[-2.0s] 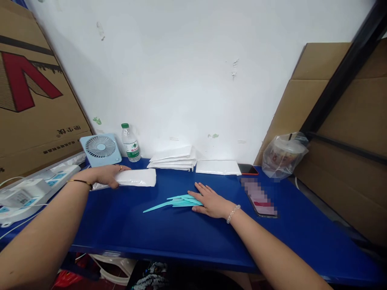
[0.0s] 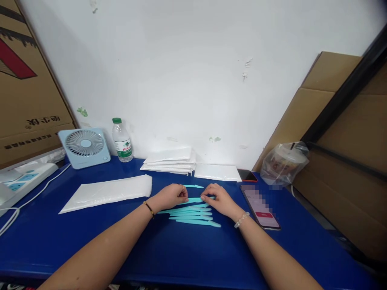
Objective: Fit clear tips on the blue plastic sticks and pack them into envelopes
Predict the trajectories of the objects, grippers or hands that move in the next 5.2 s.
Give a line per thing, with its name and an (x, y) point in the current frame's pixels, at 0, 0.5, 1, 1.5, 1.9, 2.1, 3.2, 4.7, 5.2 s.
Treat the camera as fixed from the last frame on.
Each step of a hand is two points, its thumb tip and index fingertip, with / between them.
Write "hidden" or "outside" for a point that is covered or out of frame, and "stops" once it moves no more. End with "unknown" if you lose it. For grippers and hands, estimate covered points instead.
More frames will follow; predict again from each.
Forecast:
blue plastic stick: (190, 200) (189, 191) (193, 190) hidden hidden hidden hidden hidden hidden
blue plastic stick: hidden (183, 202) (191, 198) (191, 192) (195, 194) hidden hidden hidden hidden
blue plastic stick: hidden hidden hidden hidden hidden (176, 210) (191, 194) hidden hidden
blue plastic stick: hidden hidden hidden hidden hidden hidden hidden (186, 213) (189, 196)
clear plastic tip: (204, 200) (209, 191) hidden hidden hidden hidden hidden hidden hidden
clear plastic tip: hidden hidden hidden hidden hidden hidden hidden (204, 212) (209, 198)
left hand: (188, 199)/(186, 201) (181, 190)/(180, 189) (188, 198)/(185, 200) (189, 192)/(189, 189) (193, 199)/(190, 200) (188, 191)/(186, 193) (186, 193)/(184, 196) (191, 210)/(188, 207) (184, 193)/(183, 194)
right hand: (202, 196)/(202, 199) (211, 187)/(210, 187) (201, 199)/(203, 200) (212, 192)/(212, 193) (209, 202)/(211, 201) (212, 197)/(214, 197) (210, 191)/(210, 192) (204, 217)/(206, 213) (213, 197)/(214, 198)

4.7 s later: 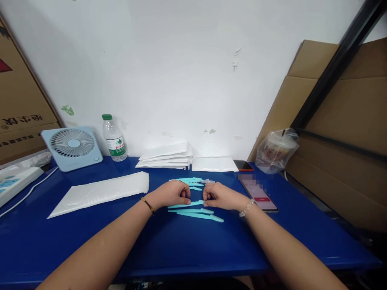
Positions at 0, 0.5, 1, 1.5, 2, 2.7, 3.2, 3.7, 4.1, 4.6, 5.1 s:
blue plastic stick: (186, 205) (188, 188) (192, 189) hidden hidden hidden hidden hidden hidden hidden hidden
blue plastic stick: (191, 211) (191, 211) (192, 200) (188, 190) hidden hidden hidden hidden hidden hidden (188, 191)
blue plastic stick: (200, 216) (200, 216) (200, 216) (201, 212) (196, 188) (191, 176) (192, 177) (192, 191) (193, 205) (192, 207) (190, 206)
clear plastic tip: (219, 219) (219, 219) (219, 219) (219, 216) (211, 188) (214, 175) (212, 176) (209, 188) hidden hidden hidden
clear plastic tip: (209, 212) (209, 212) (207, 201) (210, 195) stops
clear plastic tip: (204, 202) (208, 189) hidden hidden hidden hidden hidden hidden hidden hidden hidden
left hand: (191, 201)/(188, 199) (183, 186)/(182, 187) (187, 199)/(184, 199) (194, 213)/(191, 210) (188, 191)/(183, 193) (188, 177)/(186, 182) (188, 179)/(187, 183) (190, 194)/(187, 197) (188, 208)/(187, 208) (187, 210)/(186, 208) (183, 192)/(182, 191)
right hand: (204, 207)/(206, 203) (212, 187)/(213, 188) (208, 202)/(210, 201) (212, 191)/(213, 193) (212, 188)/(212, 189) (217, 171)/(216, 174) (214, 174)/(214, 176) (207, 187)/(207, 189) (210, 199)/(209, 197) (211, 213)/(209, 210) (214, 198)/(213, 197)

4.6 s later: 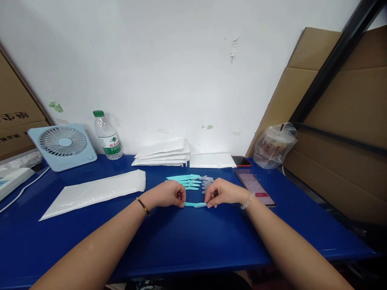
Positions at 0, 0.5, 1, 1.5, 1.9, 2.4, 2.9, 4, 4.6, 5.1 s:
blue plastic stick: hidden (186, 188) (186, 190) (187, 191) (190, 191) (190, 189) (186, 198) stops
clear plastic tip: (207, 192) (207, 192) (205, 190) (205, 191) (205, 193) (205, 189) (202, 199) (202, 199) (202, 199) hidden
left hand: (185, 207)/(184, 206) (180, 190)/(179, 189) (179, 191)/(178, 191) (181, 192)/(179, 193) (185, 191)/(183, 193) (185, 190)/(183, 192) (183, 189)/(182, 188) (186, 190)/(184, 191) (180, 185)/(178, 185) (181, 181)/(180, 183)
right hand: (209, 210)/(207, 207) (212, 195)/(211, 193) (210, 191)/(210, 193) (211, 192)/(211, 194) (208, 192)/(207, 194) (206, 193)/(206, 193) (211, 187)/(209, 188) (205, 189)/(202, 191) (215, 187)/(215, 187) (209, 181)/(207, 183)

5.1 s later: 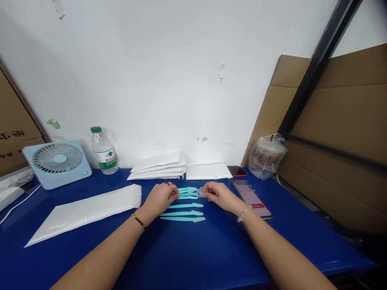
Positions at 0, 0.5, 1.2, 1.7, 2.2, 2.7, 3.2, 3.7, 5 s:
blue plastic stick: hidden hidden (183, 196) (185, 203) (183, 204) hidden hidden hidden hidden
blue plastic stick: (184, 194) (187, 207) (184, 205) hidden hidden hidden hidden hidden hidden
left hand: (177, 196)/(176, 198) (184, 203)/(181, 206) (175, 198)/(174, 201) (181, 202)/(179, 205) (175, 197)/(174, 200) (178, 195)/(175, 198) (177, 195)/(176, 197) (176, 194)/(177, 191) (174, 192)/(174, 196)
right hand: (206, 195)/(204, 196) (201, 200)/(200, 202) (204, 194)/(202, 197) (201, 199)/(199, 201) (207, 195)/(207, 198) (204, 195)/(203, 198) (205, 194)/(204, 197) (202, 188)/(199, 187) (198, 193)/(199, 194)

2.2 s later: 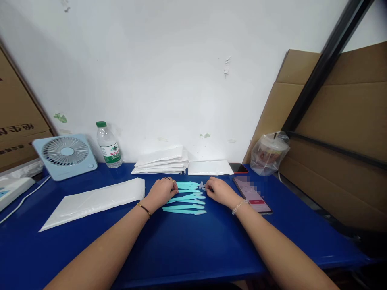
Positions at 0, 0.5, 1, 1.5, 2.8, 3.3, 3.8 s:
left hand: (177, 190)/(176, 193) (180, 189)/(177, 191) (180, 189)/(178, 191) (178, 188)/(179, 185) (176, 185)/(176, 190) (178, 187)/(179, 187) (176, 185)/(175, 191)
right hand: (208, 190)/(208, 193) (205, 189)/(204, 192) (206, 189)/(205, 191) (204, 183)/(200, 182) (199, 187)/(200, 188) (212, 180)/(211, 181) (209, 184)/(208, 186)

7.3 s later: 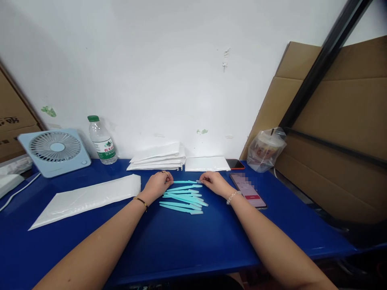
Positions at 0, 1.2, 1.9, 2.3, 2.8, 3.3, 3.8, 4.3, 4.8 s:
white padded envelope: (88, 198) (88, 198) (86, 200) (102, 200) (102, 200) (112, 197) (155, 185) (149, 203) (151, 206)
bunch of blue plastic sticks: (183, 200) (188, 203) (193, 193) (188, 180) (189, 190) (196, 183) (197, 174) (197, 168) (183, 168)
left hand: (172, 182)/(171, 183) (180, 207)/(181, 204) (121, 205)/(131, 172) (193, 191)/(186, 162) (205, 199)/(205, 190) (146, 198)/(152, 178) (168, 190)/(176, 159) (176, 194)/(183, 164) (176, 195)/(184, 166)
right hand: (203, 181)/(200, 183) (195, 208)/(191, 201) (204, 195)/(200, 191) (191, 189)/(187, 183) unknown

